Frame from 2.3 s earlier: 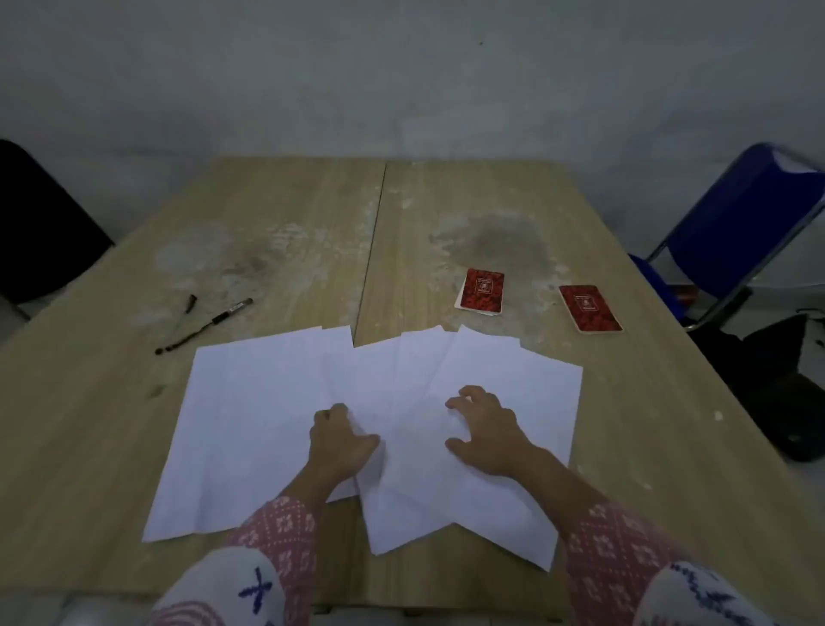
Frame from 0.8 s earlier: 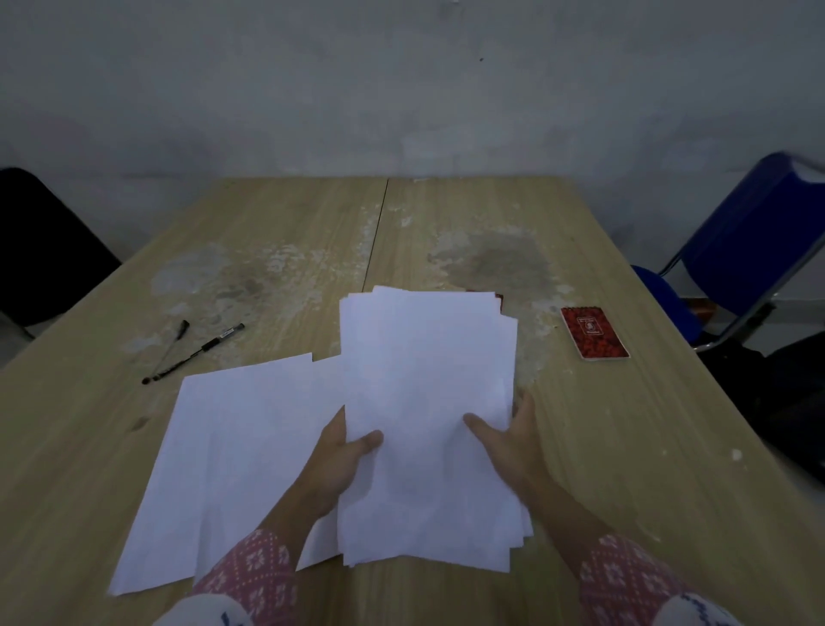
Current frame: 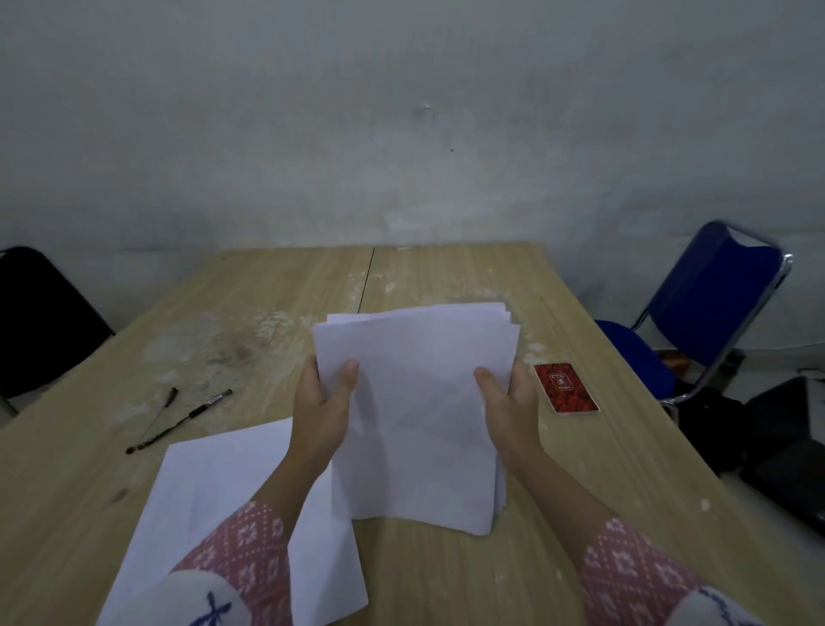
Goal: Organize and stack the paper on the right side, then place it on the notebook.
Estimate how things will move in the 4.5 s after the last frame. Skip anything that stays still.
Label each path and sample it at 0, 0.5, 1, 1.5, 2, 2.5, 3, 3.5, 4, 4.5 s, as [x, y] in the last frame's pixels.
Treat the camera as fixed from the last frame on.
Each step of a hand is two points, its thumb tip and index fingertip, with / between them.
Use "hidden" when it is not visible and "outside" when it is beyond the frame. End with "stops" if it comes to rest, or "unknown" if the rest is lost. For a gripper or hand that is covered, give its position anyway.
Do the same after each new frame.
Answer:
stack of white paper: [418, 416] [422, 396] [429, 457] [409, 473] [388, 455] [407, 420] [412, 415] [415, 407] [430, 337] [439, 334]
small red spiral notebook: [458, 368] [458, 368] [458, 368] [458, 368] [453, 364] [453, 339] [451, 359] [450, 359] [446, 292] [452, 295]
left hand: [354, 357]/[345, 344] [366, 384]/[359, 368] [374, 425]/[372, 410] [370, 415]/[372, 403] [358, 408]/[367, 401] [385, 374]/[393, 367] [397, 360]/[400, 357] [396, 359]/[401, 349] [395, 306]/[399, 300] [409, 308]/[404, 297]
right hand: [477, 367]/[480, 352] [472, 390]/[472, 376] [482, 432]/[479, 433] [478, 416]/[474, 399] [459, 392]/[457, 380] [463, 335]/[457, 335] [450, 381]/[450, 382] [457, 368]/[476, 363] [453, 298]/[469, 285] [456, 299]/[474, 279]

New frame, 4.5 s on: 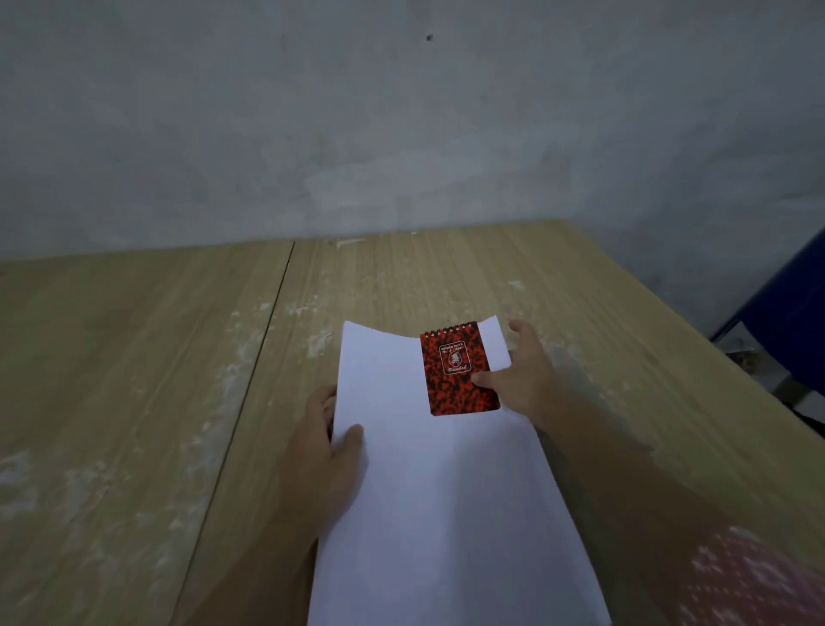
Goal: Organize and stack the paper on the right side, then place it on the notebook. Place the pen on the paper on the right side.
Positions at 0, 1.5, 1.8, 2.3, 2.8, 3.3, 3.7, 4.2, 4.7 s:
black pen: outside outside outside outside outside [325, 565] [387, 448] [387, 432] [387, 427]

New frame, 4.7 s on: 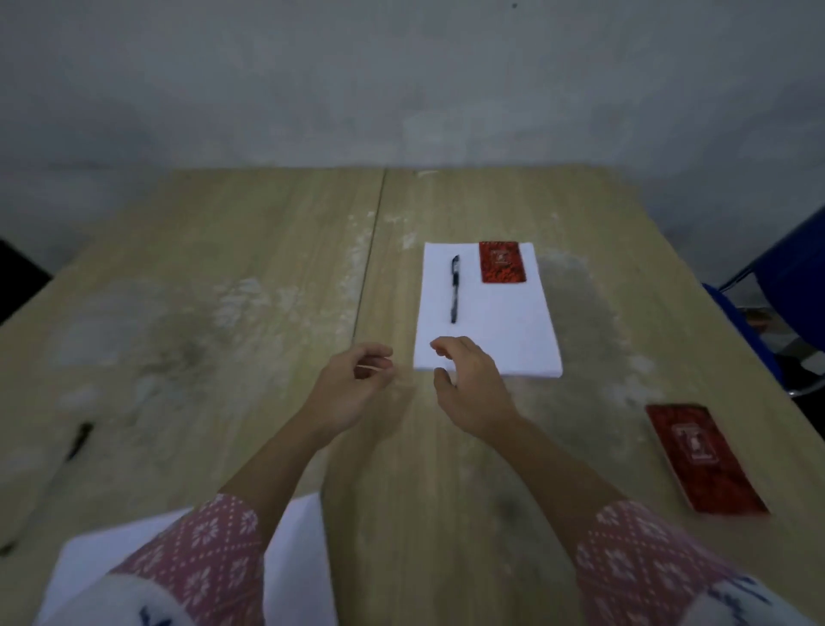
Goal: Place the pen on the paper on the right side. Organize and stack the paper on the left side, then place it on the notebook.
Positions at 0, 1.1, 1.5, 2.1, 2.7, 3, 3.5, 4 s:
stack of white paper: [206, 568] outside outside outside outside outside outside outside
small red spiral notebook: [704, 457] [704, 457] [704, 457] [704, 457] [704, 457] [704, 457] [704, 457] [678, 448]
left hand: [391, 369]/[396, 355] outside outside outside outside outside [377, 528]/[385, 486] [518, 507]/[514, 484]
right hand: [441, 370]/[431, 345] outside outside outside outside outside [650, 575]/[619, 562] [730, 525]/[708, 476]

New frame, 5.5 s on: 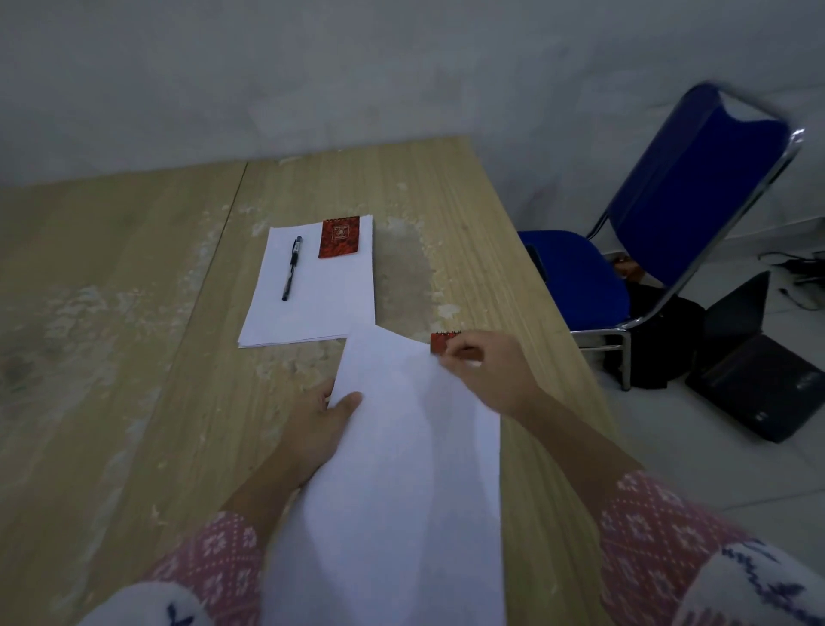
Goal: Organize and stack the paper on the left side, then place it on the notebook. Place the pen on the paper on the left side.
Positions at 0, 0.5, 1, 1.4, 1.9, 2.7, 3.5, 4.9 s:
stack of white paper: [402, 484] [420, 466] [404, 456] [254, 455] [59, 449] [125, 342] [80, 332] [80, 332]
small red spiral notebook: [454, 346] [458, 370] [439, 360] [278, 357] [63, 355] [113, 274] stops
clear pen with black cap: outside outside outside outside outside outside outside [58, 334]
left hand: [357, 389]/[362, 382] [366, 379]/[360, 373] [339, 380]/[342, 366] [151, 393]/[164, 383] outside outside outside [27, 344]/[32, 342]
right hand: [441, 358]/[445, 360] [470, 373]/[505, 369] [440, 368]/[468, 344] [276, 369]/[288, 348] [46, 363]/[69, 349] [108, 278]/[119, 275] [49, 325]/[71, 297] [112, 347]/[135, 334]

